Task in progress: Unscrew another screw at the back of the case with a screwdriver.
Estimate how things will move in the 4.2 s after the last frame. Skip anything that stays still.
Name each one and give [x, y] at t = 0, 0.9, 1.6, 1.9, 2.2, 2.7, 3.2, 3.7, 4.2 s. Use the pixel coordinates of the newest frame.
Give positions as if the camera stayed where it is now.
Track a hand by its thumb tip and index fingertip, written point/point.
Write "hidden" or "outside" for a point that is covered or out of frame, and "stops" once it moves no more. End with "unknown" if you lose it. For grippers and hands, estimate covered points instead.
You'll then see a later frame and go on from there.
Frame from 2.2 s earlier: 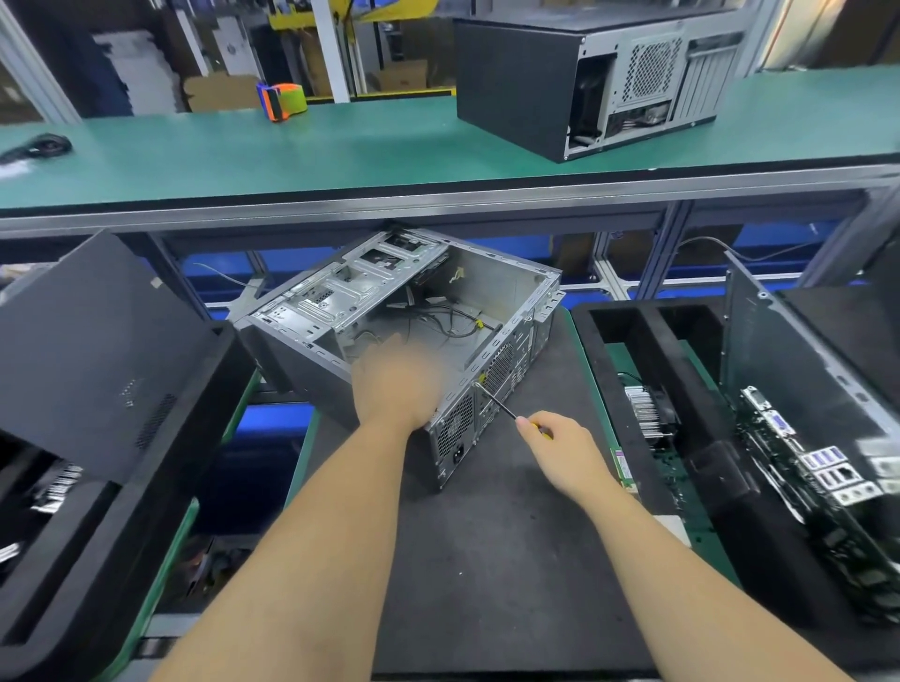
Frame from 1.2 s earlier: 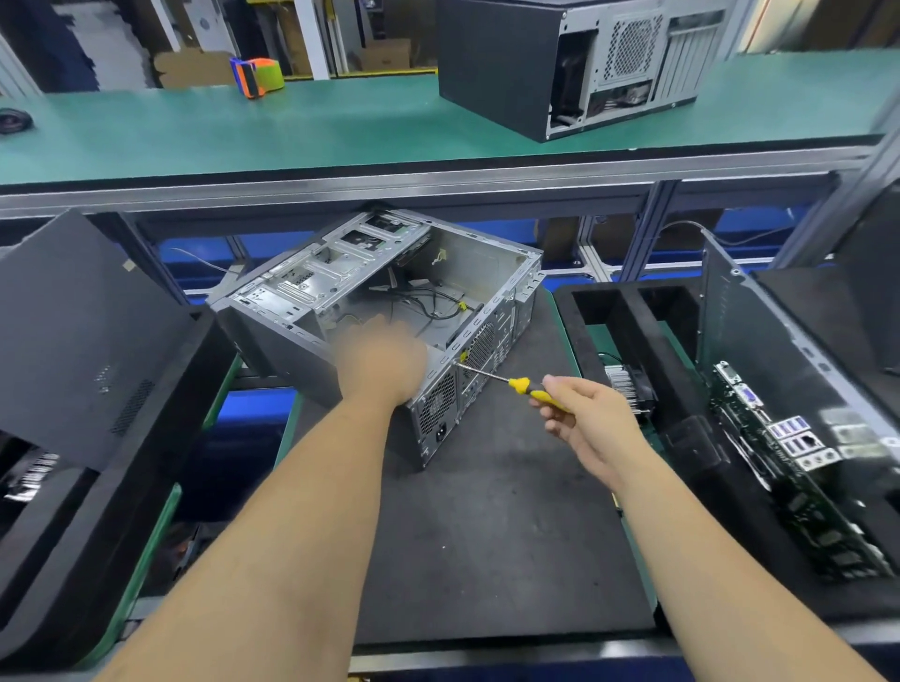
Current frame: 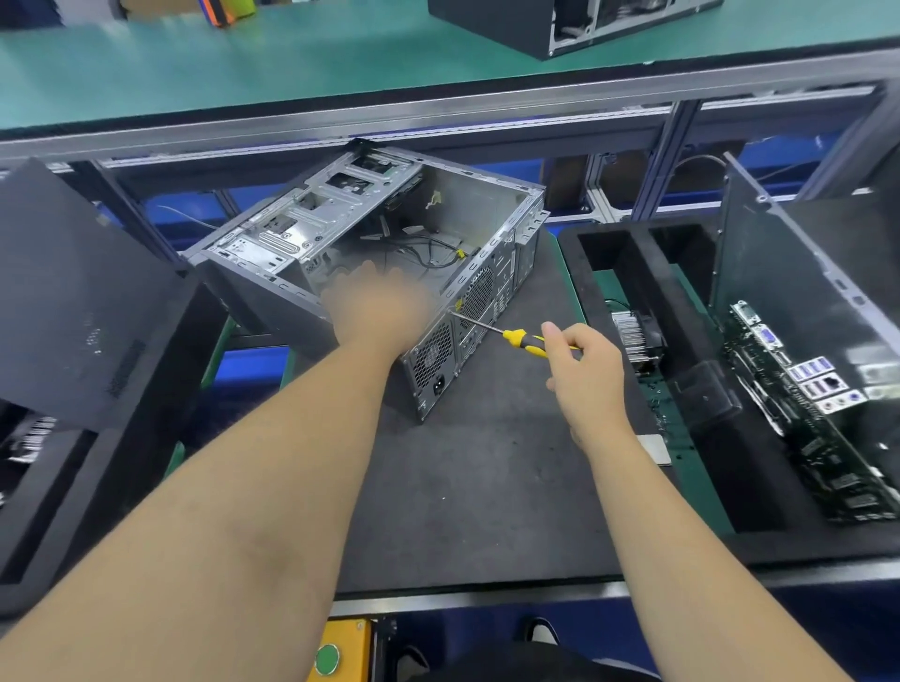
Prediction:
right hand: [549, 325]/[557, 362] [547, 324]/[543, 340] [549, 342]/[540, 345] [574, 326]/[540, 352] [553, 340]/[544, 360] [565, 333]/[551, 360] [557, 329]/[546, 345] [546, 355]/[541, 363] [559, 337]/[556, 363]

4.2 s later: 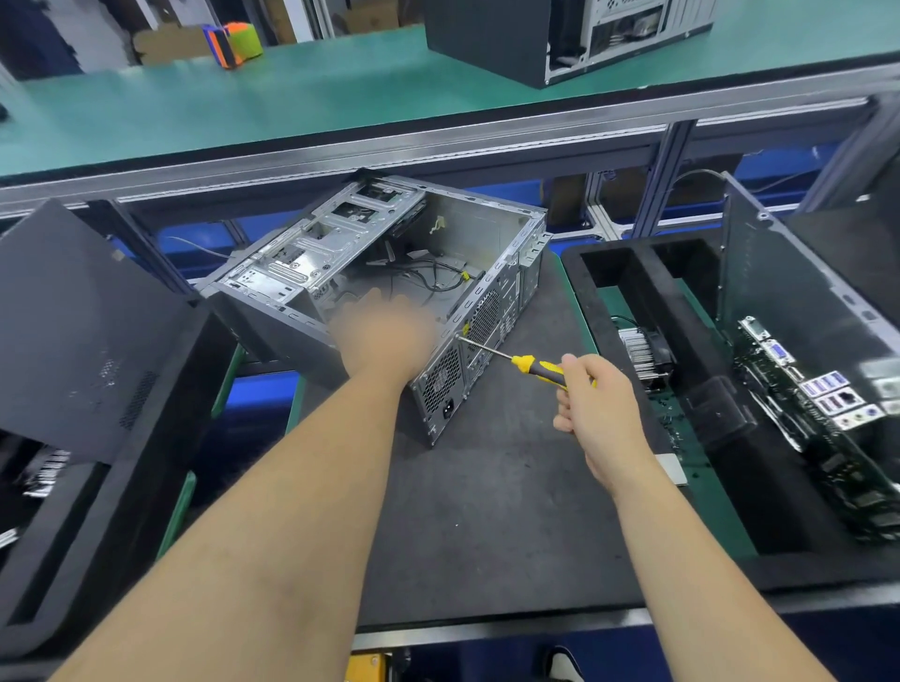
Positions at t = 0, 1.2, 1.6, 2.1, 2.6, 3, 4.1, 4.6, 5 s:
left hand: [411, 312]/[400, 316] [412, 311]/[401, 315] [412, 311]/[401, 315] [412, 311]/[400, 314] [412, 311]/[401, 315] [411, 310]/[400, 314] [412, 312]/[400, 316] [427, 306]/[418, 312] [500, 405]/[485, 419]
right hand: [567, 358]/[566, 385] [578, 354]/[549, 380] [556, 364]/[554, 360] [561, 363]/[547, 381] [575, 350]/[552, 370] [552, 366]/[553, 356] [561, 363]/[547, 381] [563, 351]/[550, 371] [551, 357]/[557, 348]

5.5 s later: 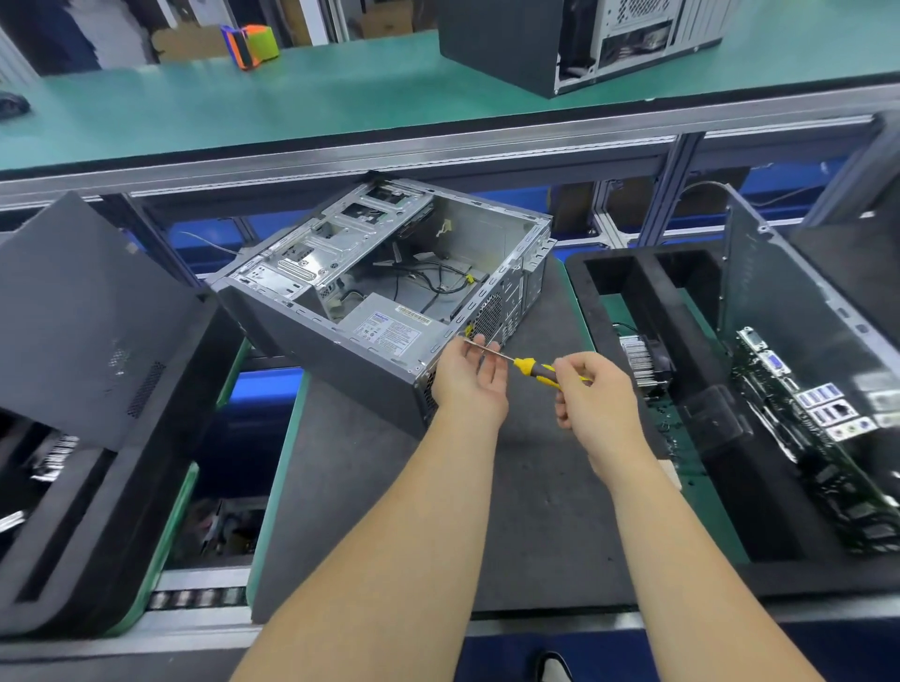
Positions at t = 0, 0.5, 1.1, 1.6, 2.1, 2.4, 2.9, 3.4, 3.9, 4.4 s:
yellow and black screwdriver: [525, 366] [525, 365] [525, 365] [527, 364] [592, 370] [602, 398] [532, 422] [514, 424] stops
left hand: [471, 341]/[482, 338] [475, 331]/[482, 337] [472, 330]/[477, 332] [472, 331]/[478, 332] [536, 393]/[534, 402] [544, 425]/[532, 423] [422, 288]/[417, 307] [419, 304]/[406, 313] stops
right hand: [562, 362]/[554, 376] [566, 352]/[552, 374] [564, 354]/[552, 368] [553, 385]/[553, 361] [613, 387]/[607, 388] [622, 407]/[616, 408] [553, 437]/[543, 440] [535, 436]/[523, 435] [535, 439]/[526, 432] [535, 443]/[526, 425]

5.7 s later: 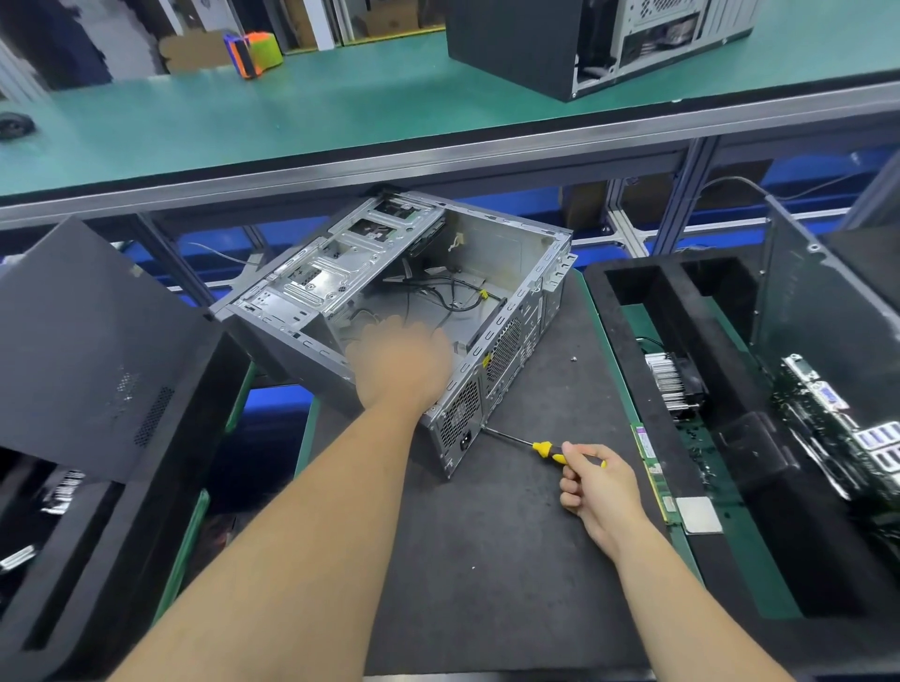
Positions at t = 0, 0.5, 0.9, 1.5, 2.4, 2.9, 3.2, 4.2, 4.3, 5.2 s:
right hand: [560, 451]/[566, 457] [564, 439]/[570, 457] [574, 448]/[591, 472] [586, 436]/[574, 461] [577, 448]/[577, 464] [581, 441]/[582, 473] [578, 446]/[586, 479] [591, 444]/[568, 471] [595, 443]/[571, 470] [574, 454]/[572, 462]

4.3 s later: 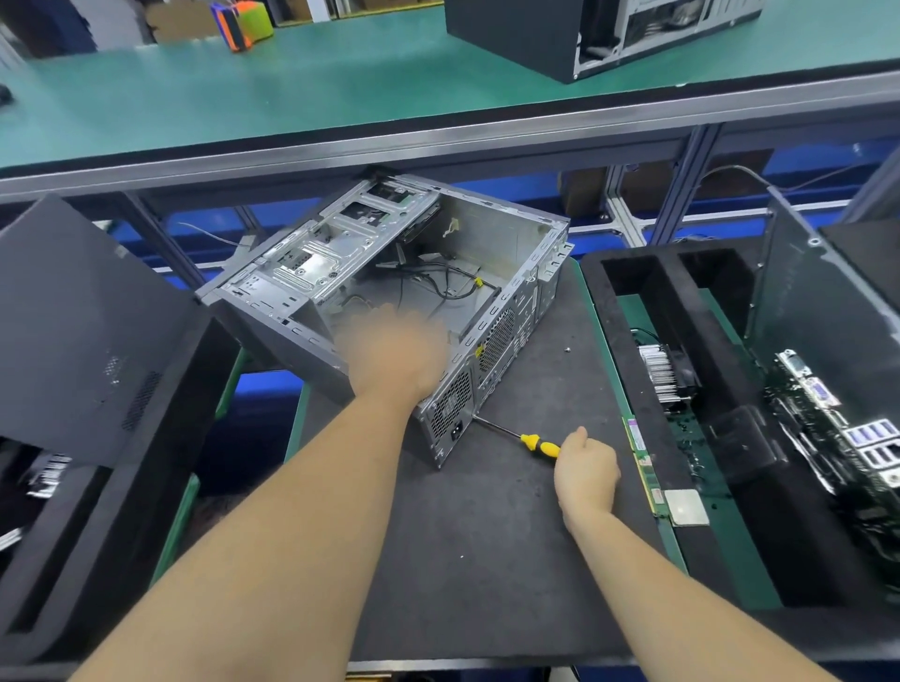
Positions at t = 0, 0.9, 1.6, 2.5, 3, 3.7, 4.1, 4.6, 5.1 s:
right hand: [587, 434]/[562, 460] [565, 445]/[563, 453] [560, 439]/[559, 464] [576, 446]/[565, 455] [559, 441]/[559, 455] [563, 435]/[558, 439] [567, 428]/[562, 433] [555, 446]/[551, 483] [549, 456]/[557, 481]

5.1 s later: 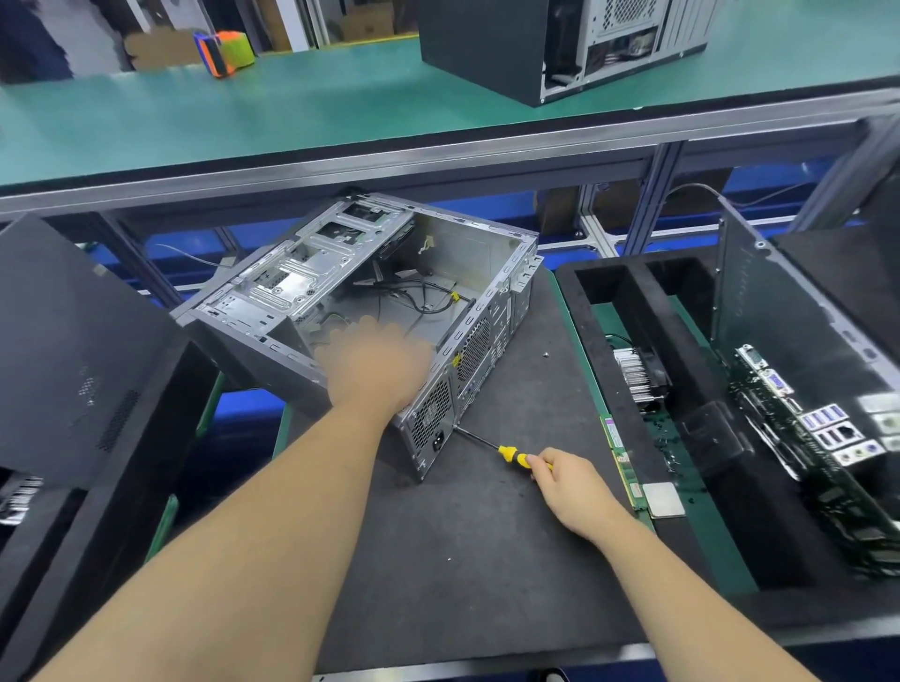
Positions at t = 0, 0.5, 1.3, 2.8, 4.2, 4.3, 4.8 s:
right hand: [531, 456]/[540, 481] [529, 463]/[545, 477] [545, 439]/[540, 463] [545, 440]/[542, 443] [545, 439]/[538, 443] [554, 435]/[535, 452] [541, 449]/[535, 444]

